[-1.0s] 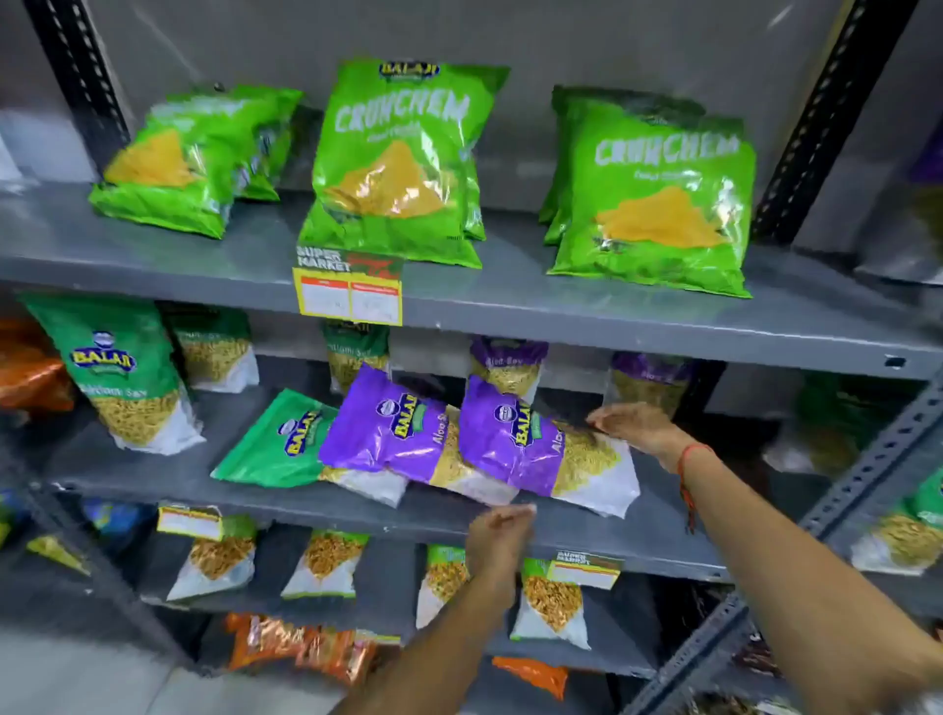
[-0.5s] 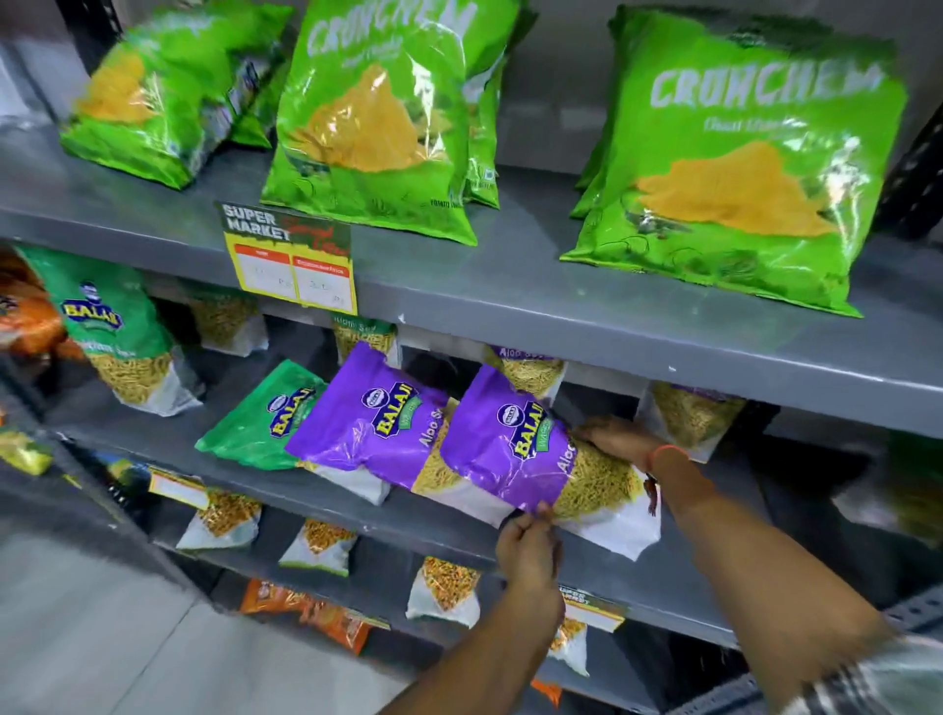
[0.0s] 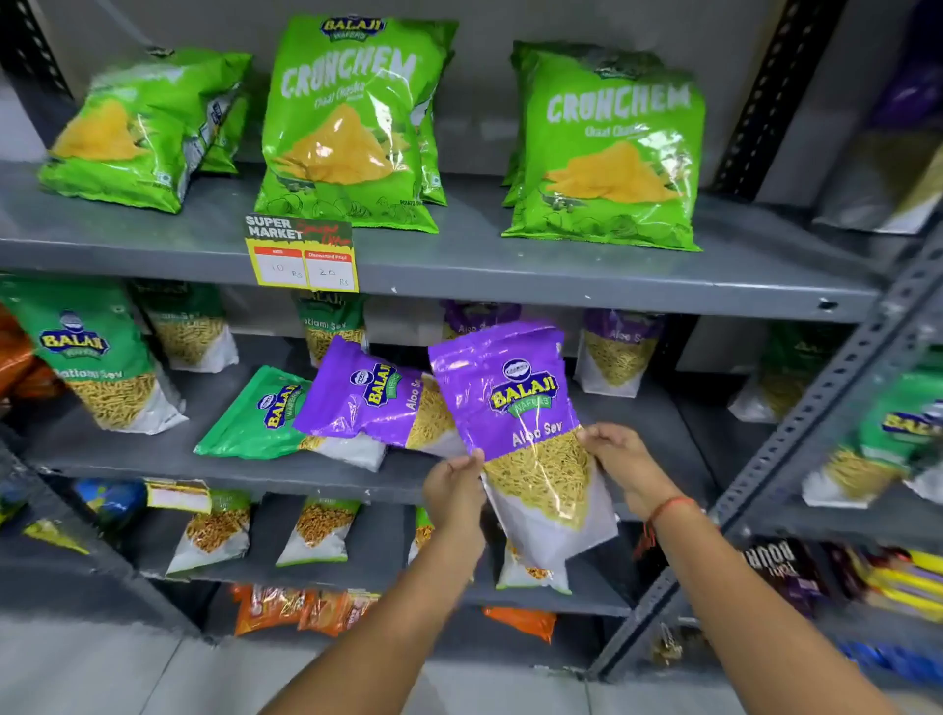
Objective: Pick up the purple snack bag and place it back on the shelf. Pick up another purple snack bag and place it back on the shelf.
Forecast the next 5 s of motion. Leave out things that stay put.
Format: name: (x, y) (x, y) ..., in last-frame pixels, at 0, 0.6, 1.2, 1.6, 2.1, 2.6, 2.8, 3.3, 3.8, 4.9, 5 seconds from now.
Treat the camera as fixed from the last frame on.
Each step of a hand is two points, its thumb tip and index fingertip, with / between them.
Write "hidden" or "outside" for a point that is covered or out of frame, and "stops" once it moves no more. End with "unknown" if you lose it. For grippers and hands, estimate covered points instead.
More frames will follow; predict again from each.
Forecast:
purple Balaji Aloo Sev bag: (525, 439) (543, 480) (637, 398) (650, 399) stops
purple Balaji Aloo Sev bag: (386, 401) (386, 401) (386, 401) (386, 401) (386, 401) (397, 400) (403, 398) (385, 450) (355, 463) (468, 381) (468, 381)
left hand: (483, 452)/(482, 467) (472, 473)/(469, 479) (591, 392)/(583, 403) (601, 393)/(592, 391) (434, 456)/(428, 457) (422, 438)/(415, 449) (405, 437)/(408, 448) (329, 483)/(335, 484) (281, 486)/(287, 491) (398, 409)/(395, 406) (364, 427)/(363, 423)
right hand: (576, 441)/(575, 449) (615, 502)/(602, 516) (681, 412)/(680, 419) (692, 421)/(685, 416) (543, 418)/(544, 410) (430, 379)/(432, 383) (444, 386)/(447, 386) (462, 466)/(454, 477) (441, 486)/(437, 512) (511, 401)/(525, 402) (488, 402)/(506, 399)

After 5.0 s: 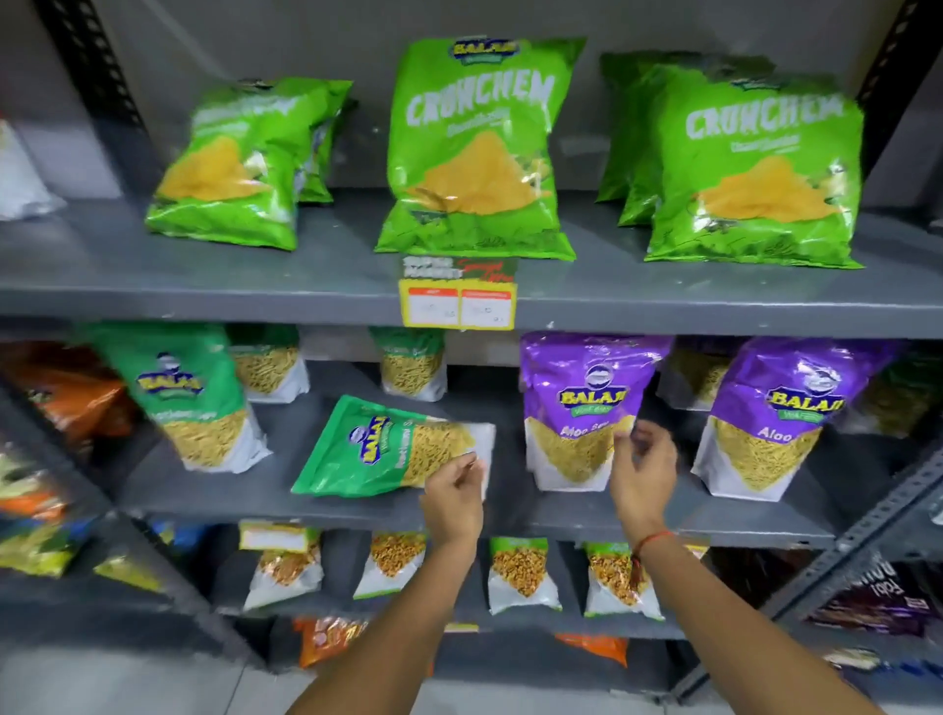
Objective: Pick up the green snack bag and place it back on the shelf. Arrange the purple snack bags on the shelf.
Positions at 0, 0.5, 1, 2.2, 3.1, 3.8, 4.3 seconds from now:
green Balaji Ratlami Sev bag: (395, 451) (389, 452) (414, 449) (354, 439) (392, 418) (373, 416) (373, 416)
left hand: (485, 462)/(479, 458) (395, 487)/(392, 515) (396, 472)/(392, 478) (286, 464)/(281, 474) (354, 475)/(345, 449) (402, 486)/(385, 466) (550, 480)/(520, 441)
right hand: (618, 433)/(630, 427) (426, 421)/(434, 413) (465, 435)/(465, 435) (413, 459)/(400, 467) (386, 481)/(408, 438) (464, 502)/(492, 460) (600, 491)/(635, 444)

